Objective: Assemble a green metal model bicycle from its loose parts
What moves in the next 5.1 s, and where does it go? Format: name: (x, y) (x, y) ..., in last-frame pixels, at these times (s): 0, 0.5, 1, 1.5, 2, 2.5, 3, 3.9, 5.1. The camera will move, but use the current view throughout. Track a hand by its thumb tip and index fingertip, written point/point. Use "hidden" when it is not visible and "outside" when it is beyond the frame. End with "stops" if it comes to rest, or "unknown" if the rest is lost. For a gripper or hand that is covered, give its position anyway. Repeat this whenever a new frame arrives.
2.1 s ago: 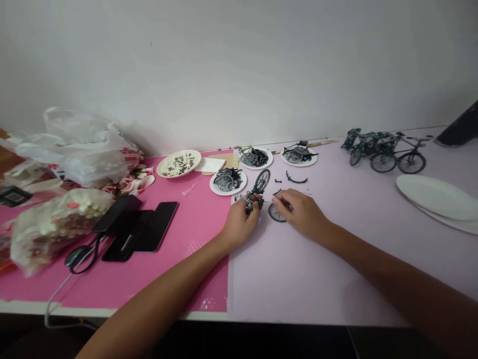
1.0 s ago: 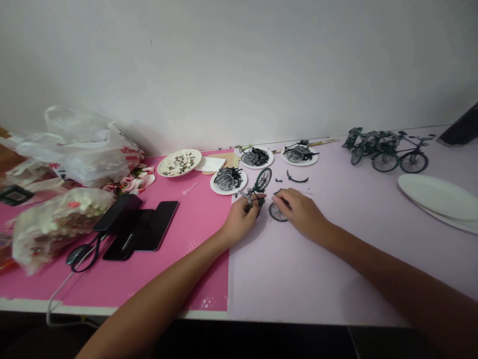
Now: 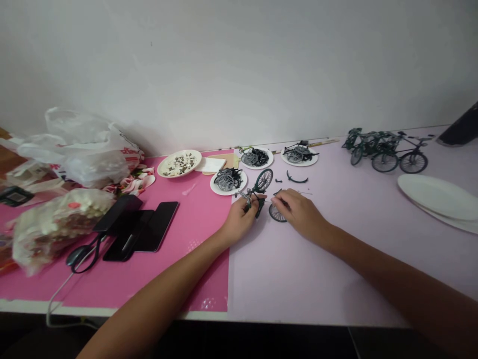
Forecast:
small thin screwdriver: (281, 201) (280, 201) hidden hidden hidden hidden hidden hidden (310, 175)
tiny black model pedal: (279, 181) (279, 181) (279, 181) (283, 184) (282, 184) (267, 201) (264, 207) hidden hidden
left hand: (258, 199)/(266, 198) (263, 206)/(265, 200) (263, 205)/(264, 201) (264, 205)/(262, 208) (263, 207)/(262, 208) (260, 206)/(263, 201) (262, 215)/(263, 213) (270, 220)/(264, 216) (270, 219)/(269, 210)
right hand: (274, 199)/(280, 209) (274, 199)/(277, 208) (288, 187)/(295, 188) (286, 188)/(285, 190) (286, 187)/(295, 191) (273, 201)/(288, 204) (272, 206)/(282, 215) (273, 209)/(288, 212) (296, 177)/(309, 184)

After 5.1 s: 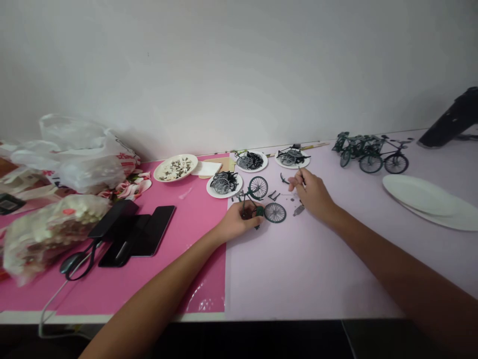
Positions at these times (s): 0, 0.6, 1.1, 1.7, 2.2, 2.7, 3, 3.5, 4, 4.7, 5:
small thin screwdriver: (302, 177) (295, 188) (292, 193) (282, 190) (281, 193) (280, 196) (279, 198) (281, 192) (282, 192) (275, 199) (274, 200)
right hand: (289, 180)/(301, 185) (299, 202)/(304, 198) (293, 205)/(301, 201) (285, 202)/(289, 202) (272, 207)/(280, 205) (265, 210)/(274, 209) (264, 211)/(276, 205) (263, 209)/(277, 202) (274, 196)/(280, 203) (269, 202)/(270, 204) (272, 201)/(271, 204)

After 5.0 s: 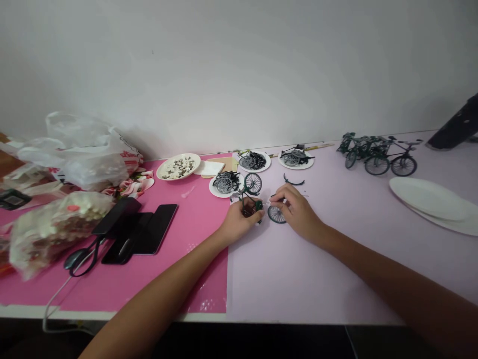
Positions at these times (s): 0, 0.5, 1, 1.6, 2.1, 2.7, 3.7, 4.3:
right hand: (275, 202)/(274, 205) (274, 202)/(273, 204) (273, 203)/(272, 206) (275, 204)/(270, 208) (269, 207)/(270, 209) (273, 209)/(274, 208) (272, 211)/(276, 211) (271, 206)/(282, 213)

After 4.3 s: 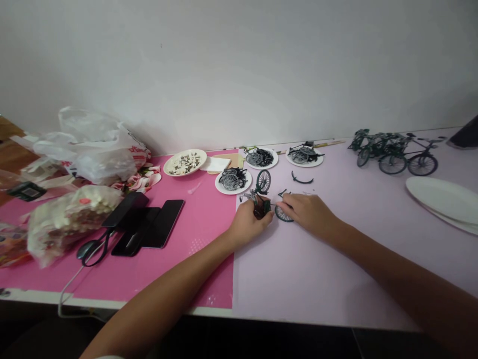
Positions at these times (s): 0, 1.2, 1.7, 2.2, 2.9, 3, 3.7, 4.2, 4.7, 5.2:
loose spoked model wheel: (285, 212) (285, 212) (285, 212) (285, 212) (285, 212) (285, 210) (290, 193) (306, 170) (322, 183) hidden
small thin screwdriver: (279, 204) (281, 204) (309, 170) (321, 171) (303, 178) (296, 186) (304, 178) (321, 166) (332, 165) (308, 176)
right hand: (278, 204)/(289, 210) (275, 204)/(288, 211) (307, 172)/(313, 181) (312, 185)/(317, 179) (290, 203)/(300, 190) (286, 216)/(293, 197) (289, 197)/(305, 189) (311, 172)/(327, 173) (324, 176)/(330, 173) (300, 186)/(308, 186)

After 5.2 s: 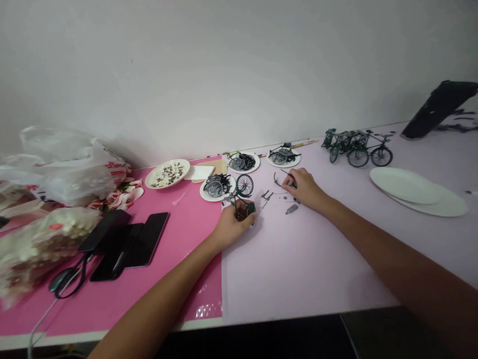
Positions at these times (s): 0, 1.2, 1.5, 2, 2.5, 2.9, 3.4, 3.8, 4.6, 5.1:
small thin screwdriver: (288, 176) (295, 173) (290, 181) (291, 183) (291, 187) (291, 178) (291, 176) (292, 176) stops
right hand: (283, 186)/(290, 185) (285, 183)/(295, 183) (286, 201)/(300, 191) (286, 202)/(301, 192) (286, 205)/(301, 195) (286, 191)/(301, 187) (285, 190)/(300, 186) (284, 186)/(295, 188) (284, 181)/(300, 182) (284, 181)/(300, 182)

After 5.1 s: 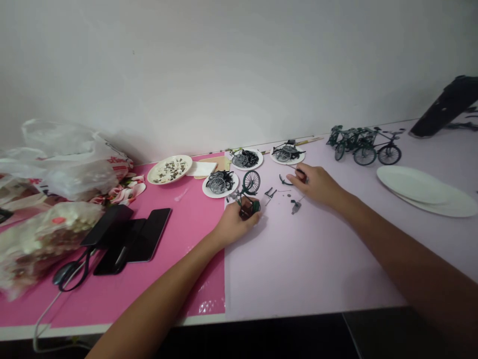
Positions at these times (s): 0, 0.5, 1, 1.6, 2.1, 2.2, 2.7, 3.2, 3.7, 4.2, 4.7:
small thin screwdriver: (297, 170) (294, 172) (291, 174) (289, 178) (288, 179) (287, 179) (286, 182) (284, 184) (283, 185) stops
right hand: (288, 178)/(304, 180) (286, 181)/(302, 183) (286, 182)/(300, 185) (284, 186)/(298, 188) (283, 187)/(297, 189) (282, 187)/(297, 189) (280, 190)/(294, 191) (279, 191)/(293, 192) (279, 193)/(292, 194) stops

